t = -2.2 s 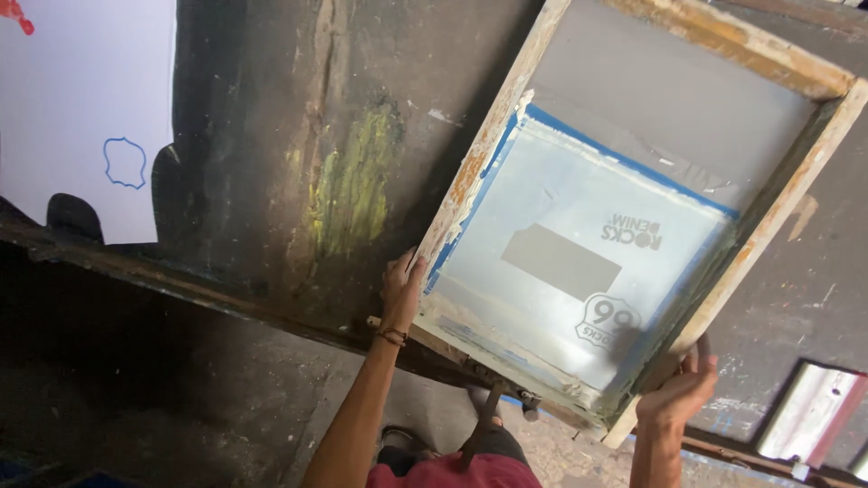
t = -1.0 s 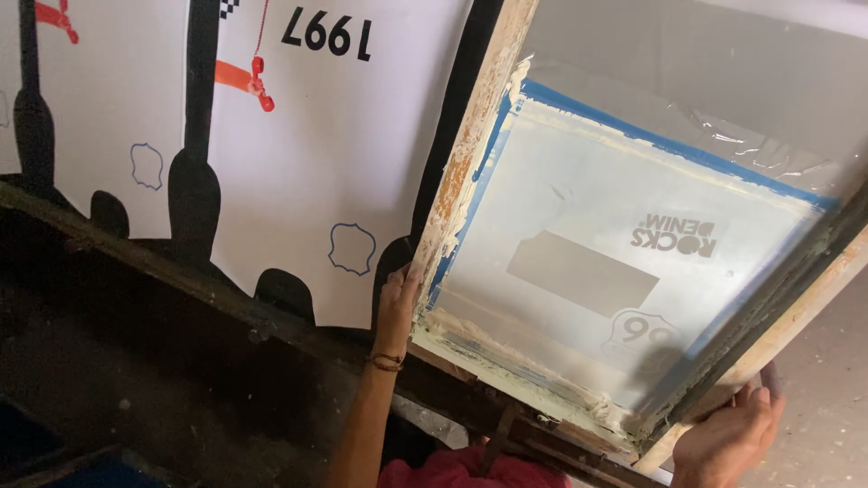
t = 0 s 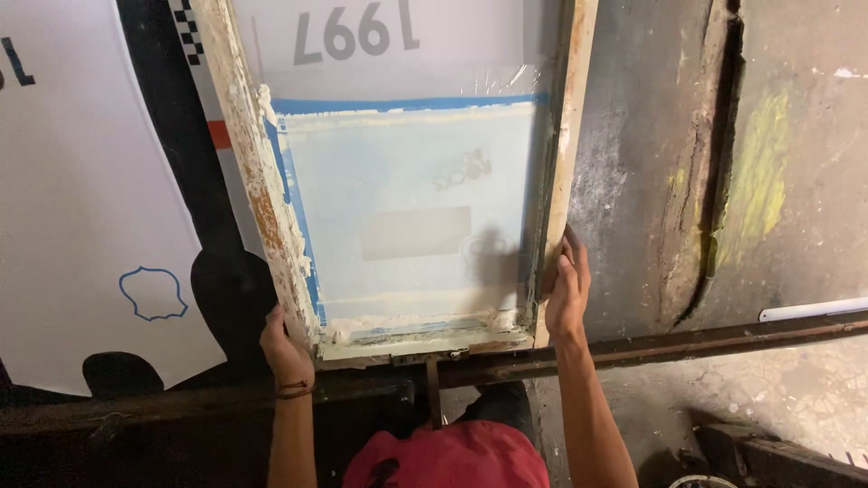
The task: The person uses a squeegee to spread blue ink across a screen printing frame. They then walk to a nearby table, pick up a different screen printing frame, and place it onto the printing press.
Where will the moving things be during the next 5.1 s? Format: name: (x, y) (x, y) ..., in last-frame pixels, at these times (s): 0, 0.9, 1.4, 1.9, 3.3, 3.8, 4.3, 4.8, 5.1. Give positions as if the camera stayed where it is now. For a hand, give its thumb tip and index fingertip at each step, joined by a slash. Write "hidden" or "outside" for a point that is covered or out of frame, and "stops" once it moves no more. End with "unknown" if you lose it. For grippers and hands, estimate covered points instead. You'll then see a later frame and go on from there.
left hand: (279, 311)/(276, 299) (264, 308)/(266, 296) (284, 302)/(270, 285) (284, 304)/(268, 288) (282, 281)/(262, 263) stops
right hand: (565, 261)/(568, 230) (545, 258)/(557, 223) (534, 258)/(552, 222) (538, 262)/(552, 226) stops

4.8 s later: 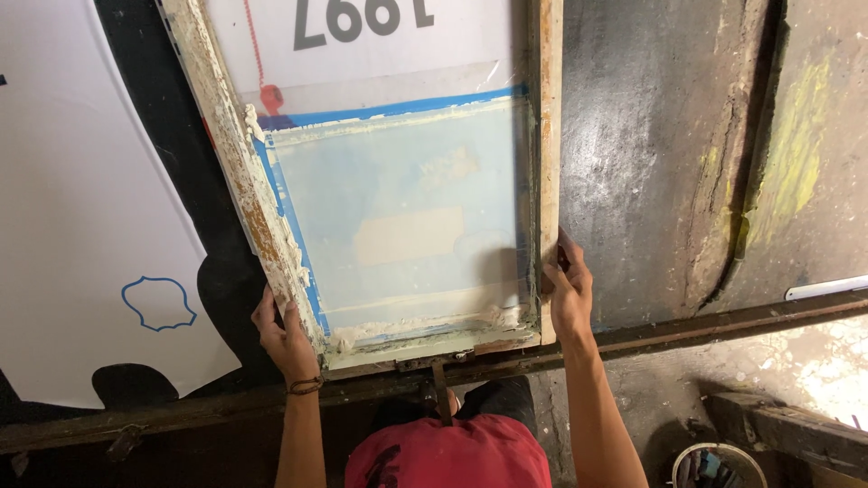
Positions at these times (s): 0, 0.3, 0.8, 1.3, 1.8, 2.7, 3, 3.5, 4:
right hand: (550, 268)/(559, 232) (549, 268)/(557, 232) (551, 266)/(560, 234) (545, 276)/(560, 234) (552, 275)/(566, 234) (541, 288)/(557, 250) (540, 286)/(555, 245) stops

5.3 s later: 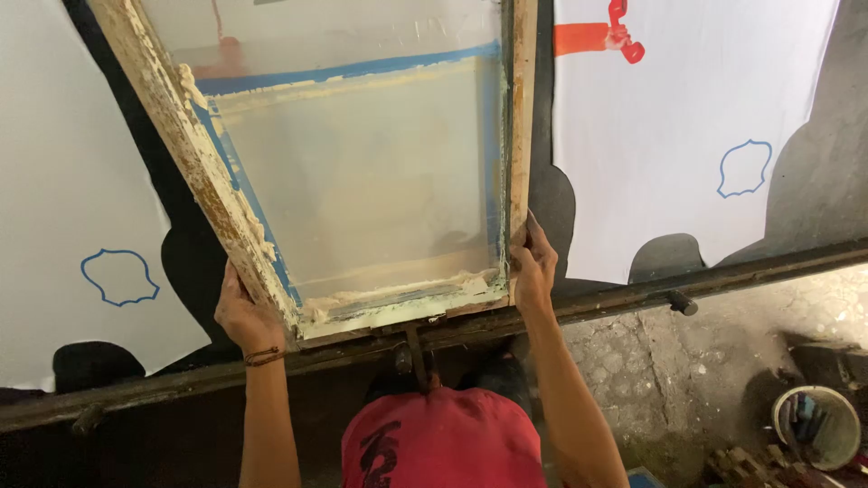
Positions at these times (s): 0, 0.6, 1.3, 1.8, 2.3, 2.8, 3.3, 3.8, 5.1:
left hand: (230, 275)/(231, 256) (256, 266)/(240, 249) (258, 268)/(240, 246) (250, 268)/(239, 252) (257, 272)/(240, 251) (259, 275)/(239, 255) (257, 269)/(238, 250) (261, 269)/(222, 252) (266, 266)/(219, 250)

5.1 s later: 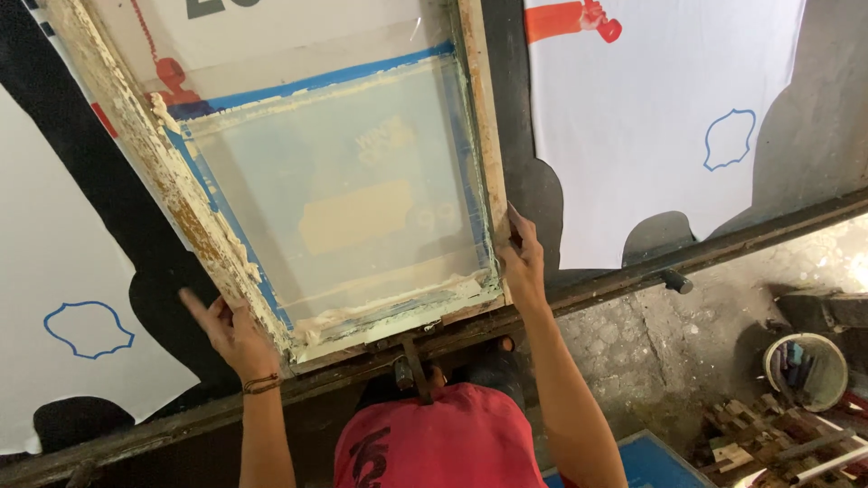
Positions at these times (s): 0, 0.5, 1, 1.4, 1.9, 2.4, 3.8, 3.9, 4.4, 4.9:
wooden screen printing frame with blue tape: (323, 114) (323, 111) (317, 112) (324, 110) (329, 77) (327, 114) (323, 98) stops
left hand: (244, 300)/(190, 291) (240, 291)/(213, 275) (233, 305)/(206, 284) (222, 300)/(203, 280) (205, 291)/(189, 271) (221, 301)/(212, 280) (232, 290)/(209, 274) stops
right hand: (500, 247)/(509, 205) (496, 248)/(508, 206) (497, 243)/(508, 204) (492, 243)/(509, 201) (507, 232)/(513, 193) (494, 238)/(506, 206) (485, 230)/(502, 201) stops

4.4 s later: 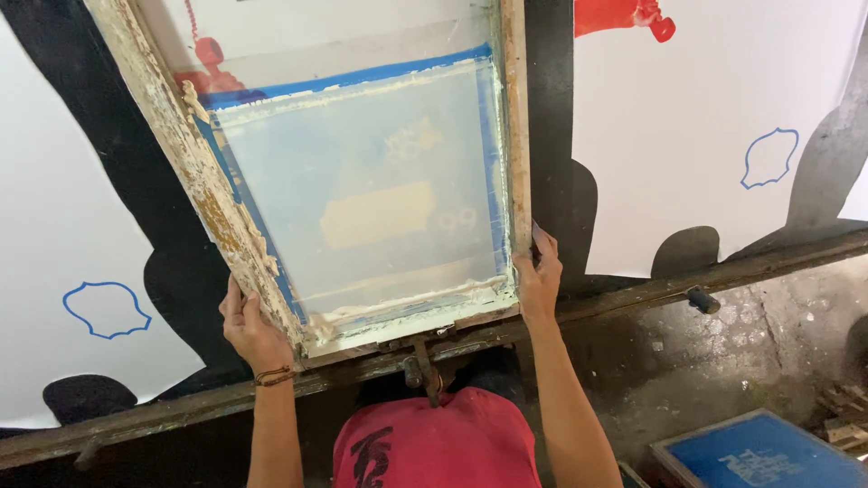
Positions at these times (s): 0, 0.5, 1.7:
left hand: (253, 296)/(231, 277) (255, 295)/(232, 274) (234, 299)/(239, 271)

